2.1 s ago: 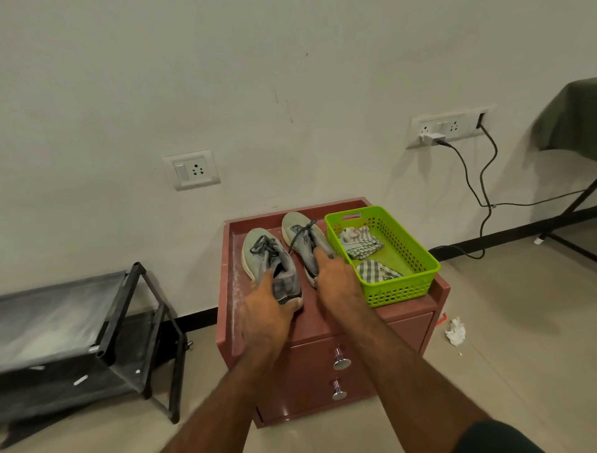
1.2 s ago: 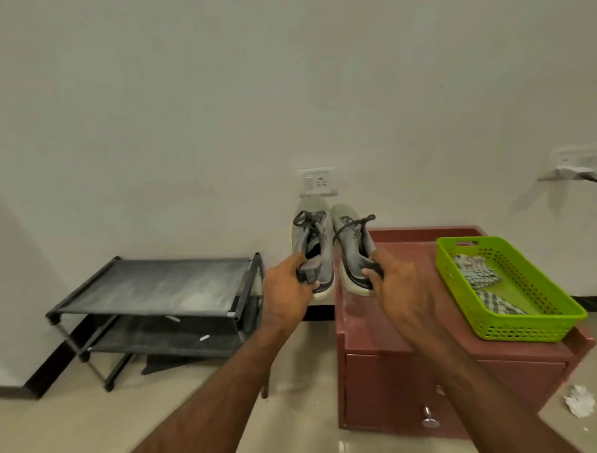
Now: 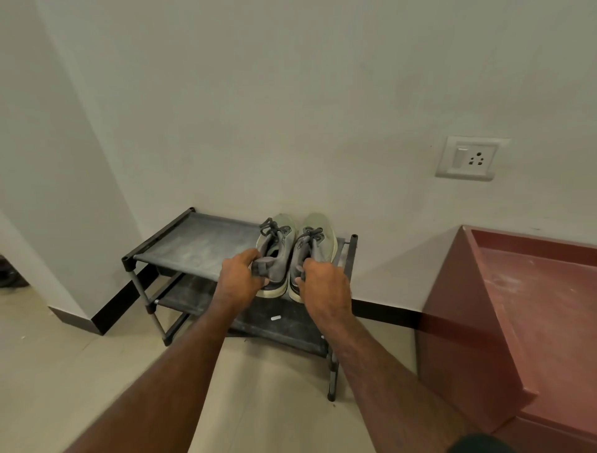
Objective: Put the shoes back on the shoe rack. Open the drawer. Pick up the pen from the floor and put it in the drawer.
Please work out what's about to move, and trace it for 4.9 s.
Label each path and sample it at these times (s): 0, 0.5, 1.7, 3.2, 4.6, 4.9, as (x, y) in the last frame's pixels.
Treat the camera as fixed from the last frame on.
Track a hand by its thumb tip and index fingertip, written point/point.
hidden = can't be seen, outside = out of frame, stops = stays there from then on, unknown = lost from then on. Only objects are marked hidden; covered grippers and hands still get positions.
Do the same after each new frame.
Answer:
grey sneaker: (313, 252) (309, 264) stops
red drawer with metal knob: (550, 441) (550, 441) outside outside hidden hidden
left hand: (266, 283)/(263, 269) (357, 306)/(355, 314) outside/(551, 418) outside outside outside
right hand: (298, 273)/(304, 270) (395, 345)/(392, 341) outside outside outside outside

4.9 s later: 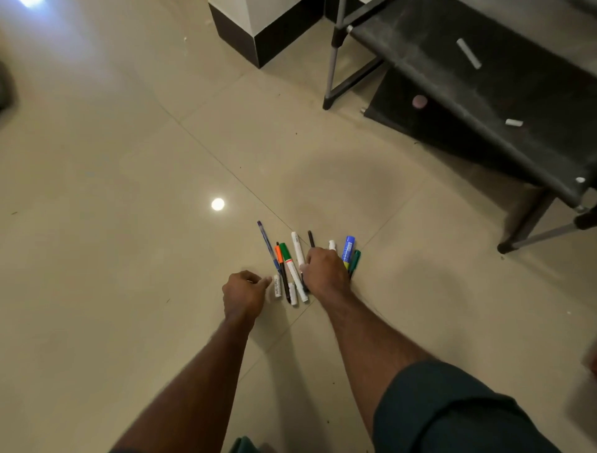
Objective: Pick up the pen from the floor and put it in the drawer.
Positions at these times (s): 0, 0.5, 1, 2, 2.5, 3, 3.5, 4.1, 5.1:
white marker with black cap: (298, 252) (297, 253) (310, 248) (356, 256) (331, 268) (340, 221) outside outside outside
pair of small white batteries: (285, 290) (285, 291) (287, 294) (307, 291) (307, 287) (332, 240) outside outside hidden
left hand: (270, 276)/(263, 282) (279, 286)/(274, 287) (289, 294)/(285, 301) (317, 296)/(305, 304) (318, 288)/(299, 291) (335, 245)/(332, 258) outside outside unknown
right hand: (305, 264)/(309, 265) (297, 265)/(307, 263) (315, 260)/(319, 268) (357, 266)/(366, 267) (332, 278)/(342, 279) (347, 238)/(353, 242) outside outside outside

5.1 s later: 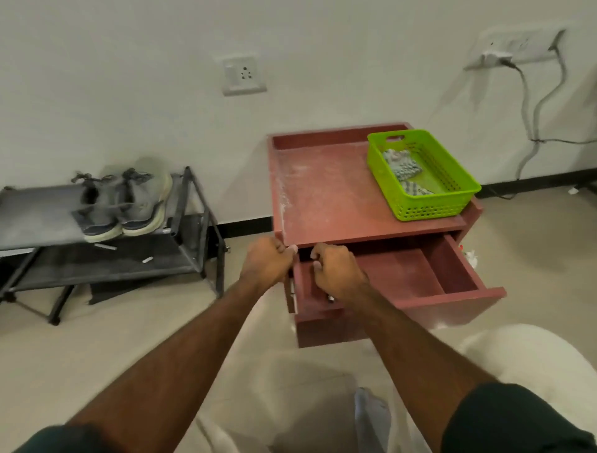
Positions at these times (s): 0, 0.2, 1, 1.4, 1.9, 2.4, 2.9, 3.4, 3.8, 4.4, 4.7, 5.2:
white marker with green cap: outside outside outside outside outside outside outside outside (77, 328) (282, 288) (348, 276) (376, 276)
pair of small white batteries: (102, 448) (102, 448) (102, 448) (102, 448) (102, 448) (108, 445) outside (100, 443) (122, 307) (336, 276) (379, 277) (387, 282)
left hand: (287, 248)/(278, 265) (193, 270)/(178, 288) outside outside (104, 446)/outside outside outside outside (115, 332)/(120, 343) (283, 302)/(277, 311) (340, 290)/(332, 295) (369, 292)/(361, 289)
right hand: (312, 264)/(308, 263) (235, 277)/(225, 274) (102, 425)/(97, 428) (94, 436)/(99, 425) (102, 418)/(106, 421) (109, 438)/(119, 427) outside/(106, 440) (91, 448)/(104, 437) (120, 316)/(127, 310) (340, 292)/(344, 286) (378, 285)/(390, 274) (392, 284)/(401, 275)

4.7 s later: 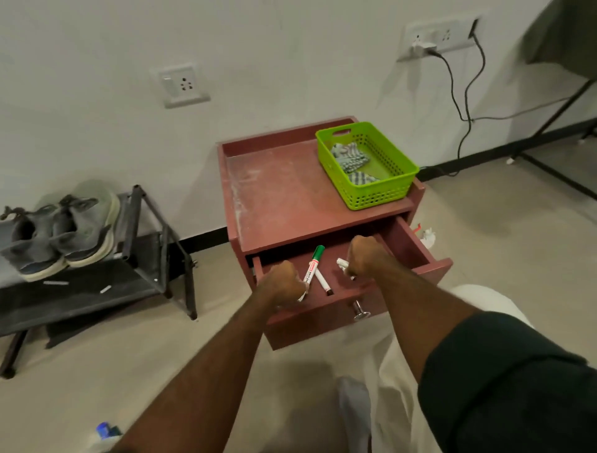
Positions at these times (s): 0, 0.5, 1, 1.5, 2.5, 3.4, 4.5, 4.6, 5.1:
white marker with green cap: (312, 271) (341, 269) (354, 269) stops
pair of small white batteries: (345, 267) (356, 270) (363, 279) (366, 274) stops
black pen with blue cap: outside outside outside outside outside outside (129, 314) (170, 301) (295, 273)
white marker with black cap: outside outside outside outside outside outside (172, 307) (214, 300) (334, 261)
left hand: (306, 286)/(300, 292) (337, 284)/(330, 282) (341, 275)/(330, 276) (195, 293)/(181, 304) outside outside (158, 324)/(152, 326) (186, 314)/(179, 314) (294, 286)/(285, 286)
right hand: (342, 275)/(353, 263) (358, 272)/(367, 263) (373, 260)/(372, 259) (248, 304)/(251, 297) (90, 448)/(96, 439) outside/(118, 452) (207, 313)/(215, 315) (242, 306)/(248, 307) (344, 270)/(351, 263)

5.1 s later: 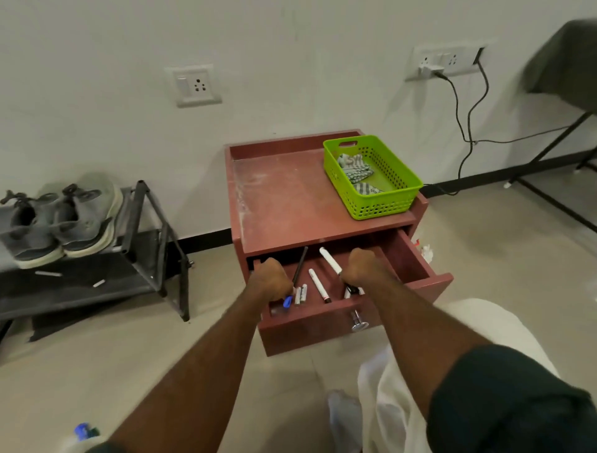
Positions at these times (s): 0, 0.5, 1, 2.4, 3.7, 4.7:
black pen with blue cap: (297, 276) (309, 278) hidden hidden (313, 285) (313, 285)
white marker with black cap: (336, 267) (325, 283) hidden hidden (328, 283) (328, 283)
blue and yellow glue stick: (83, 432) (83, 432) (83, 432) (83, 432) (108, 332) (310, 275)
dark green pen: (99, 445) (99, 445) (99, 445) (99, 445) (124, 320) (340, 274)
left hand: (293, 291)/(284, 291) (305, 290)/(296, 288) (238, 267)/(226, 270) outside (116, 346)/(112, 344) (304, 284)/(294, 279)
right hand: (345, 278)/(352, 272) (333, 284)/(333, 282) (279, 277)/(275, 269) (79, 441)/(84, 434) (133, 319)/(133, 322) (330, 269)/(340, 282)

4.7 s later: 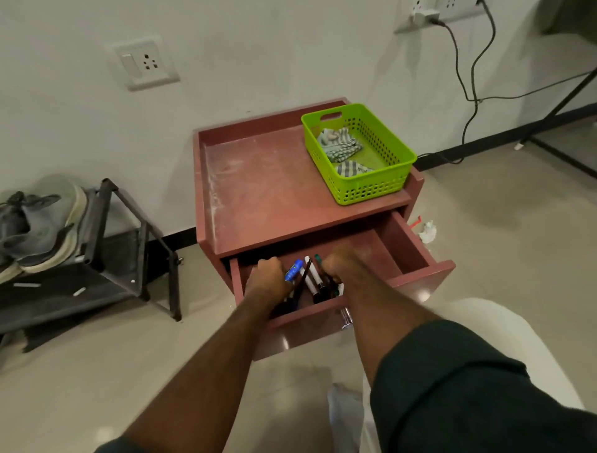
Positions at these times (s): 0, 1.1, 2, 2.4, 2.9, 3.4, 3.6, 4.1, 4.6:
blue ballpoint pen: outside outside outside outside outside outside outside (46, 335) (255, 284)
orange and black pen: outside outside outside outside outside outside (29, 450) (127, 307) (305, 269)
left hand: (288, 281)/(278, 276) outside outside outside outside outside outside (81, 357)/(63, 374) (252, 306)/(239, 312)
right hand: (316, 263)/(327, 278) (67, 323)/(62, 301) outside outside outside outside (47, 448)/(53, 434) (154, 322)/(158, 324) (311, 272)/(316, 284)

